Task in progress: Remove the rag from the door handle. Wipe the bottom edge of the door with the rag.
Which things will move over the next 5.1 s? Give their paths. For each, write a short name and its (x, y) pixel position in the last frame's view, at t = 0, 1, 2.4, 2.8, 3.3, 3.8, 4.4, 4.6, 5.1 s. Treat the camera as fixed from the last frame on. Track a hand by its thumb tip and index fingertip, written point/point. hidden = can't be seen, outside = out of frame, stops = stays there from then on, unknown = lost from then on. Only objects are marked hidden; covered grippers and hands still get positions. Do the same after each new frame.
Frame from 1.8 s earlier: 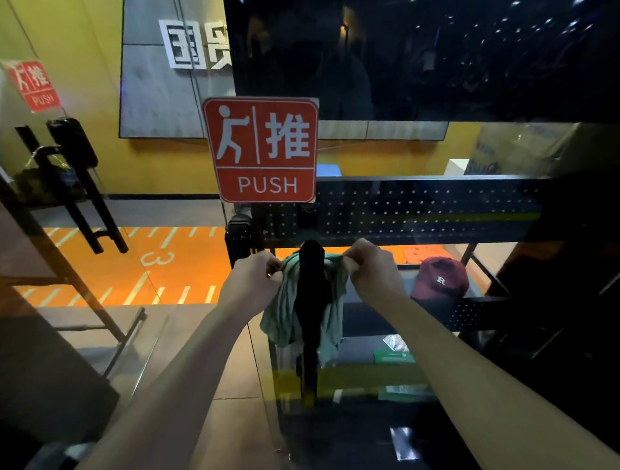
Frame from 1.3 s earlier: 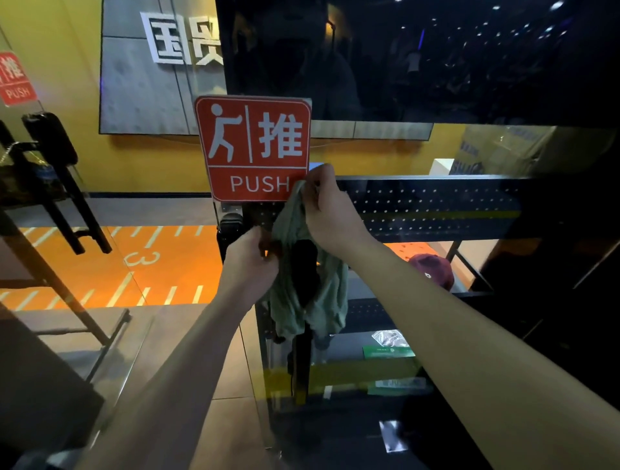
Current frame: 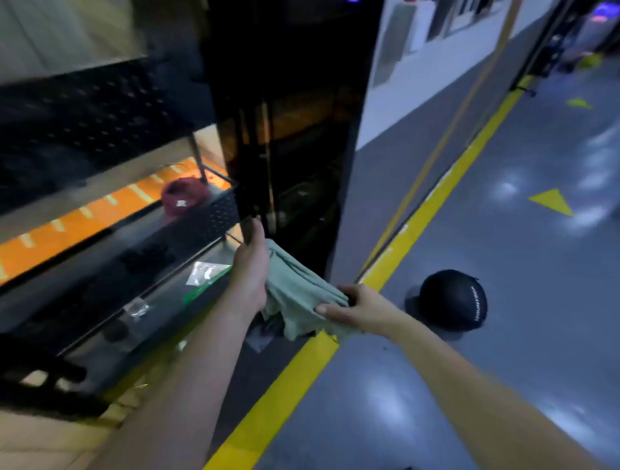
light green rag: (298, 294) (473, 222) (432, 215) (429, 252) (411, 282) (378, 295) (382, 287) (395, 294) (403, 306)
left hand: (261, 215)/(274, 239) (465, 201)/(474, 208) (420, 205)/(420, 210) (415, 238)/(421, 245) (398, 270)/(401, 273) (374, 297)/(375, 294) (382, 285)/(377, 289) (396, 292)/(389, 292) (403, 302)/(399, 305)
right hand: (314, 310)/(327, 312) (480, 198)/(468, 204) (430, 213)/(423, 209) (425, 246)/(405, 243) (402, 275)/(388, 272) (378, 290)/(376, 303) (381, 286)/(377, 288) (394, 292)/(393, 292) (406, 301)/(402, 302)

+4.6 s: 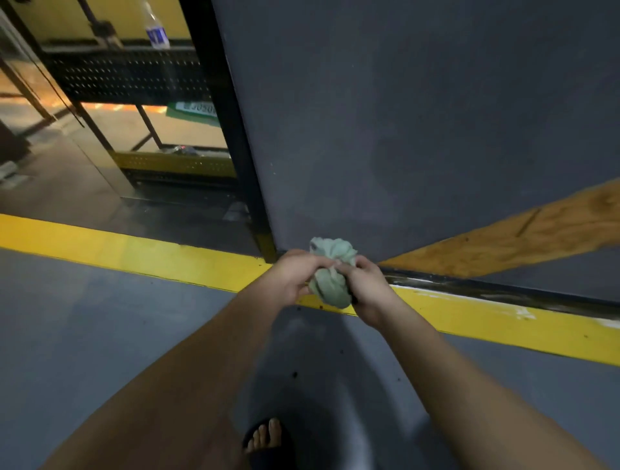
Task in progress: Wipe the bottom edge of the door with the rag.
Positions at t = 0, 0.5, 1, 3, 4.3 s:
light green rag: (331, 271) (319, 306) (294, 279) (319, 267) (340, 274)
left hand: (335, 267)/(332, 260) (324, 298)/(319, 298) (294, 277)/(289, 280) (317, 269)/(318, 267) (308, 252)/(295, 256)
right hand: (334, 265)/(331, 262) (337, 309)/(329, 303) (310, 291)/(311, 285) (336, 281)/(332, 280) (347, 270)/(348, 271)

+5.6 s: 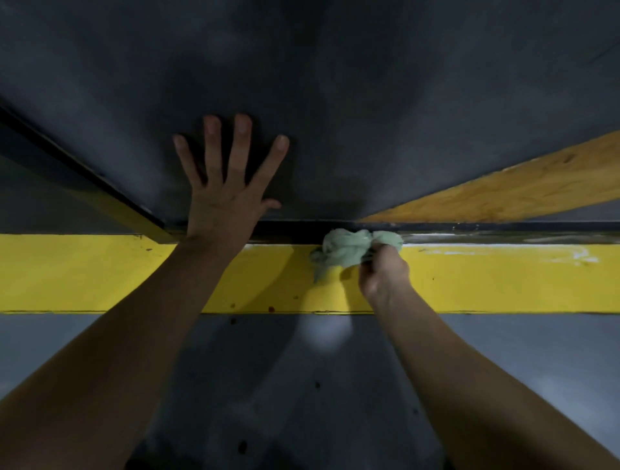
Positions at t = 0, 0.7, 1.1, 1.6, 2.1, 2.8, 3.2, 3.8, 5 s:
light green rag: (351, 248) (366, 247) (383, 247) (379, 248) (404, 261) (398, 253) (437, 250) (517, 350) (451, 295)
left hand: (278, 197)/(269, 129) (278, 198)/(269, 130) (279, 196)/(271, 135) (287, 202)/(272, 141) (302, 197)/(366, 114) (473, 144)/(548, 63) (454, 162)/(539, 80) (473, 201)/(581, 90) (578, 56)/outside
right hand: (369, 244)/(368, 237) (377, 244)/(380, 234) (396, 245)/(395, 238) (394, 240)/(391, 241) (415, 254)/(411, 259) (425, 243)/(409, 243) (466, 242)/(454, 242) (546, 326)/(523, 334) (467, 277)/(462, 282)

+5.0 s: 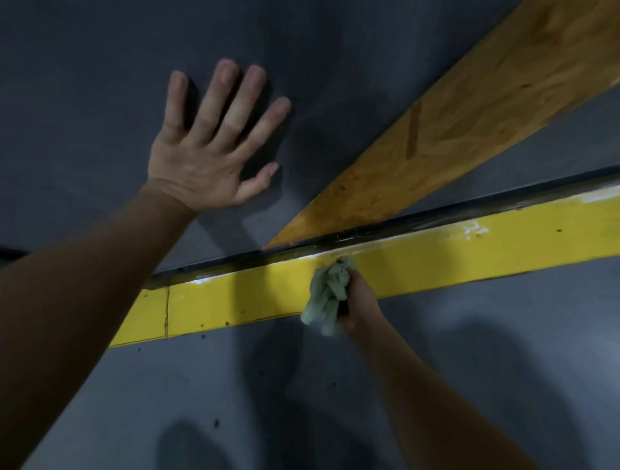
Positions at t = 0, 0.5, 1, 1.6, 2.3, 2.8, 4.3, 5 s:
light green rag: (327, 293) (330, 277) (385, 243) (403, 239) (412, 240) (426, 234) (463, 226) (465, 227)
left hand: (269, 151)/(272, 82) (264, 146)/(260, 81) (266, 154)/(261, 88) (266, 158)/(257, 94) (312, 186)/(335, 108) (436, 104)/(459, 28) (432, 103)/(422, 31) (437, 104)/(435, 31)
right hand: (341, 276)/(334, 281) (341, 259)/(333, 266) (396, 243)/(393, 239) (424, 237)/(424, 229) (421, 228)/(415, 233) (435, 229)/(432, 223) (483, 224)/(474, 221) (488, 224)/(483, 217)

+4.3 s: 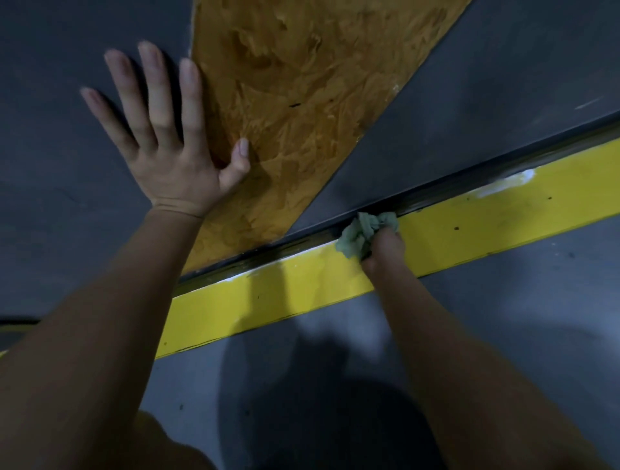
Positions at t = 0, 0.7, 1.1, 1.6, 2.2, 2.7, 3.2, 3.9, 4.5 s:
light green rag: (363, 234) (364, 235) (378, 228) (400, 236) (401, 219) (425, 207) (453, 198) (446, 210) (460, 189)
left hand: (233, 128)/(167, 66) (238, 128)/(175, 65) (241, 129)/(178, 55) (389, 136)/(441, 52) (401, 101)/(455, 33) (405, 100)/(458, 25) (412, 110)/(466, 30) (547, 100)/outside (554, 89)/outside
right hand: (378, 230)/(376, 227) (382, 229)/(382, 223) (400, 222)/(396, 215) (423, 225)/(416, 225) (421, 212)/(411, 206) (442, 204)/(436, 194) (472, 194)/(467, 187) (477, 198)/(466, 200) (488, 179)/(483, 178)

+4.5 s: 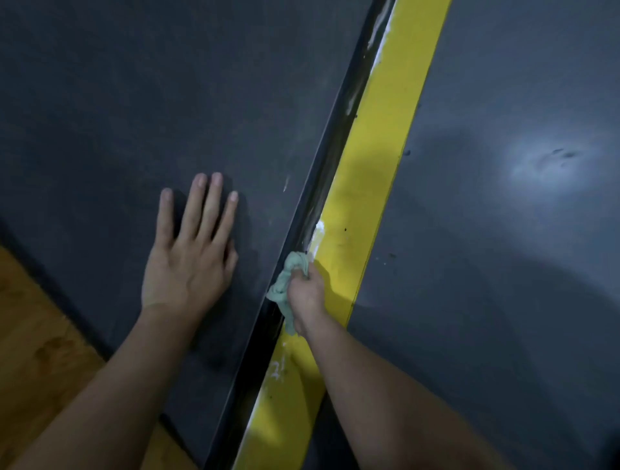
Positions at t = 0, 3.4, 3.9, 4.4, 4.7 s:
light green rag: (287, 286) (304, 271) (300, 276) (305, 232) (306, 229)
left hand: (229, 235)/(227, 183) (243, 237)/(236, 189) (241, 232)/(236, 186) (240, 237)/(236, 191) (245, 240)/(241, 199)
right hand: (292, 267)/(296, 259) (301, 252)/(291, 262) (302, 267)/(300, 252) (314, 232)/(310, 220) (315, 213)/(308, 210)

